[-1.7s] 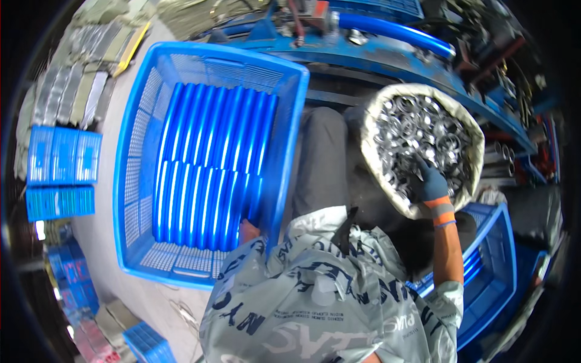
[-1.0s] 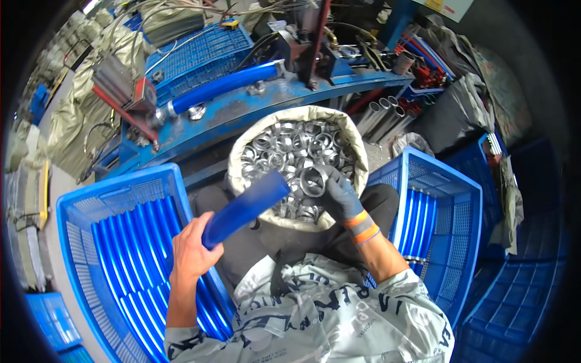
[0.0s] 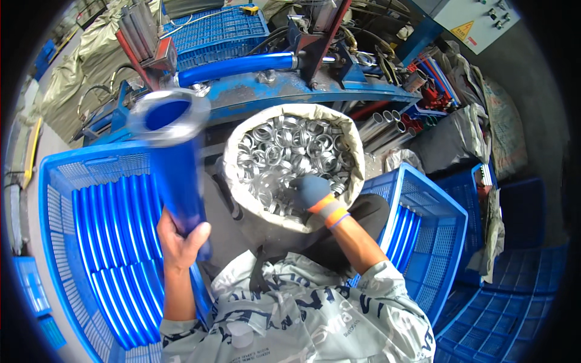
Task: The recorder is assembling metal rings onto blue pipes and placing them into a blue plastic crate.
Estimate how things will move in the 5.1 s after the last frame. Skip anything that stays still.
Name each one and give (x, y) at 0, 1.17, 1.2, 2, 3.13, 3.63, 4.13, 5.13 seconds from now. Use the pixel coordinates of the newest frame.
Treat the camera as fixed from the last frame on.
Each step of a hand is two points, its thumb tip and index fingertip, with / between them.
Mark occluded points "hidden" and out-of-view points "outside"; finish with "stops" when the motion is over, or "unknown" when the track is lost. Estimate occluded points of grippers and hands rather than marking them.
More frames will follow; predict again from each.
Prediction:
blue metal pipe: (236, 65) (236, 65) (236, 65) (240, 18) (438, 254) (436, 250) (425, 239) hidden
blue metal pipe: (182, 191) (204, 189) (205, 186) (220, 119) (235, 67) stops
silver metal ring: (170, 116) (119, 206) (122, 207) (133, 133) (171, 81) hidden hidden (176, 81)
silver metal ring: hidden (292, 171) (293, 167) (307, 104) (297, 58) hidden hidden (296, 59)
left hand: (206, 226)/(190, 194) (180, 195)/(193, 181) (177, 194)/(191, 179) (208, 124)/(211, 121) (233, 60)/(236, 73) (199, 100)/(198, 107) (214, 172)/(200, 170) (170, 255)/(158, 255)
right hand: (286, 189)/(293, 185) (298, 179)/(294, 150) (296, 172)/(291, 142) (315, 54)/(325, 20) (420, 281)/(436, 280) (417, 275)/(433, 272) (419, 250)/(430, 249) (318, 173)/(323, 145)

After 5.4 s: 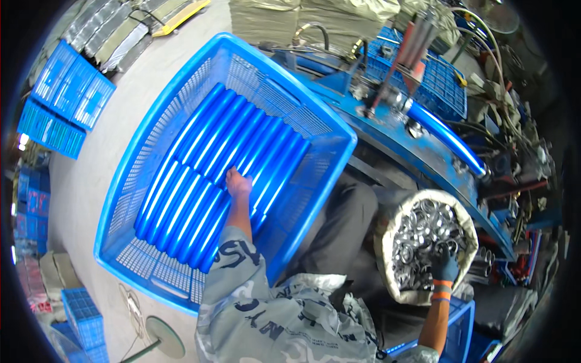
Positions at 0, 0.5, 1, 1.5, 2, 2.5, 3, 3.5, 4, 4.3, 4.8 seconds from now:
blue metal pipe: (247, 156) (267, 168) (354, 166) (471, 278) (475, 275) (464, 268) (467, 275) (461, 286) (453, 281) (459, 271) (468, 281)
silver metal ring: hidden hidden hidden (453, 270) (446, 264) (438, 254) (458, 272) (450, 281) (446, 278) (454, 243) (397, 198)
silver metal ring: hidden hidden hidden hidden hidden hidden (462, 280) (467, 281) (457, 277) (464, 280) (447, 281)
left hand: (247, 178)/(233, 169) (271, 194)/(255, 185) (332, 173)/(324, 154) (415, 252)/(437, 231) (420, 250)/(440, 228) (408, 247)/(427, 221) (412, 252)/(432, 231) (406, 257)/(435, 243) (400, 255)/(429, 242) (404, 253)/(423, 232) (416, 234)/(423, 215)
right hand: (436, 259)/(445, 245) (437, 268)/(442, 261) (445, 258)/(442, 257) (464, 280)/(457, 260) (445, 268)/(446, 263) (444, 258)/(435, 257) (462, 282)/(456, 268) (449, 290)/(465, 267) (446, 285)/(455, 267) (466, 290)/(458, 272) (434, 292)/(462, 267)

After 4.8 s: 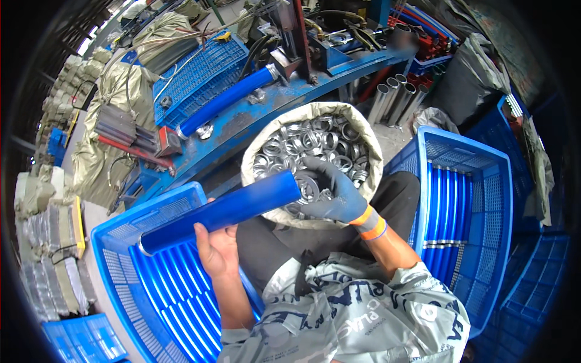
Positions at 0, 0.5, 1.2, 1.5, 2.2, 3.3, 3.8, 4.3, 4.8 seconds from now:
blue metal pipe: (227, 99) (227, 99) (227, 99) (230, 95) (484, 108) (407, 281) (384, 278) hidden hidden
blue metal pipe: (222, 213) (220, 214) (200, 195) (205, 176) (217, 100) (227, 100) stops
blue metal pipe: hidden hidden hidden hidden hidden hidden hidden (418, 216) (409, 197)
silver metal ring: (180, 132) (180, 132) (180, 132) (186, 124) (424, 176) hidden hidden hidden hidden
silver metal ring: (273, 72) (273, 72) (273, 72) (278, 64) (507, 25) hidden hidden hidden hidden
silver metal ring: (143, 244) (143, 243) (154, 234) (152, 211) (173, 138) hidden hidden (181, 134) (181, 134)
silver metal ring: (306, 188) (299, 183) (239, 155) (250, 139) (262, 69) hidden hidden (273, 73) (273, 73)
left hand: (194, 227)/(200, 204) (203, 224)/(206, 204) (181, 212)/(193, 197) (194, 186)/(201, 178) (214, 96)/(220, 102) (212, 149)/(218, 151) (192, 194)/(194, 196) (198, 219)/(199, 219) (202, 201)/(197, 199)
right hand: (306, 209)/(306, 159) (306, 202)/(298, 164) (235, 108)/(239, 87) (256, 81)/(246, 69) (449, 161)/(463, 140) (405, 308)/(414, 301) (377, 312)/(385, 310) (404, 267)/(415, 254) (401, 236)/(412, 231)

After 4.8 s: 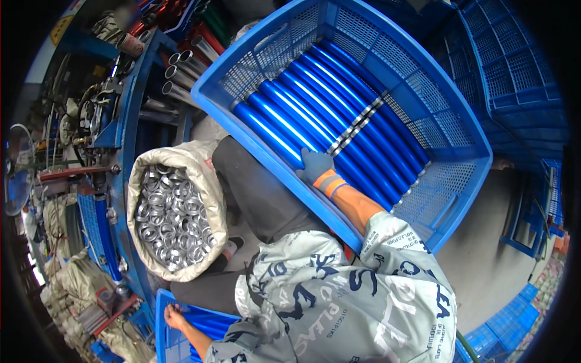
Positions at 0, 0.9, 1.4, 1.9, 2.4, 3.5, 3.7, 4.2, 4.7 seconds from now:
blue metal pipe: (105, 238) (105, 238) (105, 238) (103, 244) (78, 277) (333, 84) hidden hidden hidden
blue metal pipe: hidden hidden hidden hidden hidden hidden hidden (184, 351) (210, 331)
blue metal pipe: (271, 134) (289, 121) hidden hidden hidden hidden hidden hidden hidden
left hand: (167, 302)/(166, 303) (154, 282)/(148, 282) (111, 246)/(99, 247) (108, 249)/(99, 244) (84, 269)/(83, 260) (198, 263)/(187, 254) (206, 255)/(197, 246) (195, 278)/(183, 278) (233, 317)/(236, 323)
right hand: (299, 172)/(307, 155) (318, 143)/(321, 148) (178, 233)/(161, 217) (177, 257)/(169, 243) (150, 277)/(120, 246) (353, 120)/(356, 119) (355, 136)/(356, 134) (223, 136)/(215, 130) (189, 231)/(169, 222)

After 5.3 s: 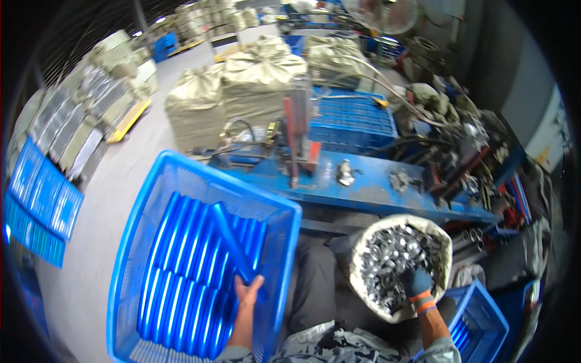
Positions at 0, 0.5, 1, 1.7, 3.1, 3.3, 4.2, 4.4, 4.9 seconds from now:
blue metal pipe: (236, 250) (380, 267) (399, 283) (389, 284) (355, 276) (352, 277) (392, 180) (374, 162) (376, 165)
silver metal ring: hidden (423, 270) (430, 283) (421, 282) (265, 250) (261, 253) (334, 167) (318, 152) (328, 158)
silver metal ring: hidden hidden hidden hidden (403, 284) (402, 282) (437, 193) (421, 172) (421, 175)
left hand: (261, 278)/(246, 269) (353, 275)/(365, 250) (371, 288)/(393, 265) (369, 290)/(388, 268) (318, 268)/(325, 259) (317, 268)/(323, 259) (377, 175)/(375, 174) (367, 154)/(363, 157) (369, 174)/(363, 174)
right hand: (404, 278)/(410, 274) (430, 273)/(414, 264) (424, 289)/(432, 262) (411, 295)/(418, 268) (411, 289)/(415, 267) (406, 291)/(412, 270) (410, 284)/(419, 273) (408, 279)/(416, 269) (406, 286)/(417, 270)

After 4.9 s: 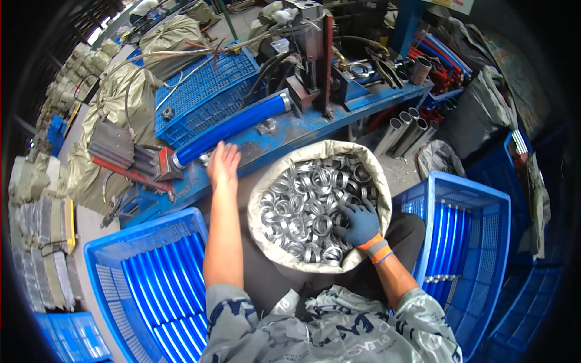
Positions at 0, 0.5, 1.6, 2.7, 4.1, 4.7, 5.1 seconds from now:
blue metal pipe: hidden (202, 273) (195, 274) (258, 277) (284, 272) (262, 287) (259, 285)
silver metal ring: hidden hidden hidden (325, 242) (316, 264) (328, 261) (321, 255)
left hand: (221, 144)/(222, 144) (211, 283)/(204, 287) (217, 287)/(205, 291) (236, 297)/(234, 274) (300, 302)/(288, 272) (245, 309)/(240, 284) (244, 304)/(242, 281)
right hand: (339, 229)/(343, 205) (335, 229)/(344, 203) (335, 230)/(338, 204) (333, 246)/(331, 212) (319, 270)/(312, 235) (345, 261)/(321, 219) (322, 274)/(313, 231)

